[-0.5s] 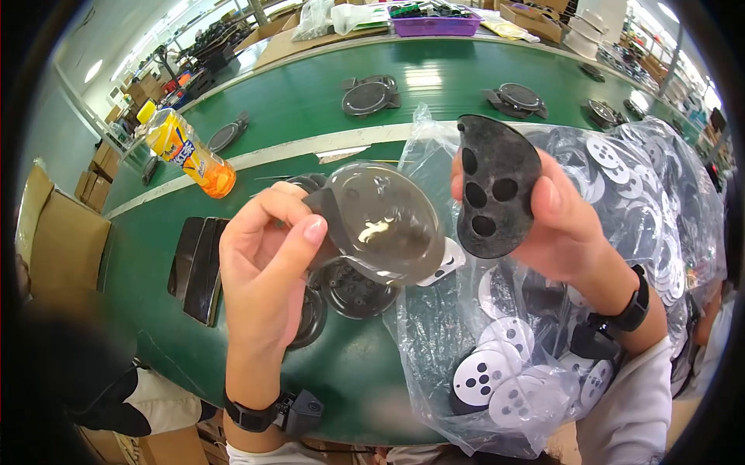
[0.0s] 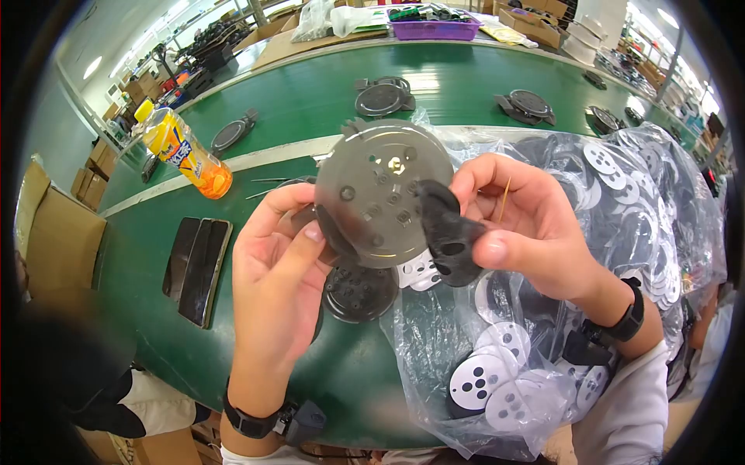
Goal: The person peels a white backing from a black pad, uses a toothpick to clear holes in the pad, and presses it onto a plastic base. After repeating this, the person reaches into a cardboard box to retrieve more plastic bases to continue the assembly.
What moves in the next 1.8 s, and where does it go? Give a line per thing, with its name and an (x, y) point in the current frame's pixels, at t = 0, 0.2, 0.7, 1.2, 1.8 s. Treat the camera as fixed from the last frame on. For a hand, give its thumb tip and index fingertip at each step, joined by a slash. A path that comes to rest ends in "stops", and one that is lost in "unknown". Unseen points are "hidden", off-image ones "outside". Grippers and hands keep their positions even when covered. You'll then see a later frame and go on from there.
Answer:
translucent gray plastic base: (380, 194) (384, 204) (398, 227) (398, 229) (402, 232)
black pad with holes: (449, 232) (446, 228) (446, 230) (441, 223) (446, 210)
left hand: (319, 229)/(321, 185) (327, 246)/(324, 199) (355, 280)/(345, 233) (362, 283)/(353, 238) (366, 284)/(355, 237)
right hand: (491, 249)/(453, 195) (467, 227)/(457, 204) (465, 225)/(456, 204) (456, 236)/(465, 198) (472, 247)/(485, 199)

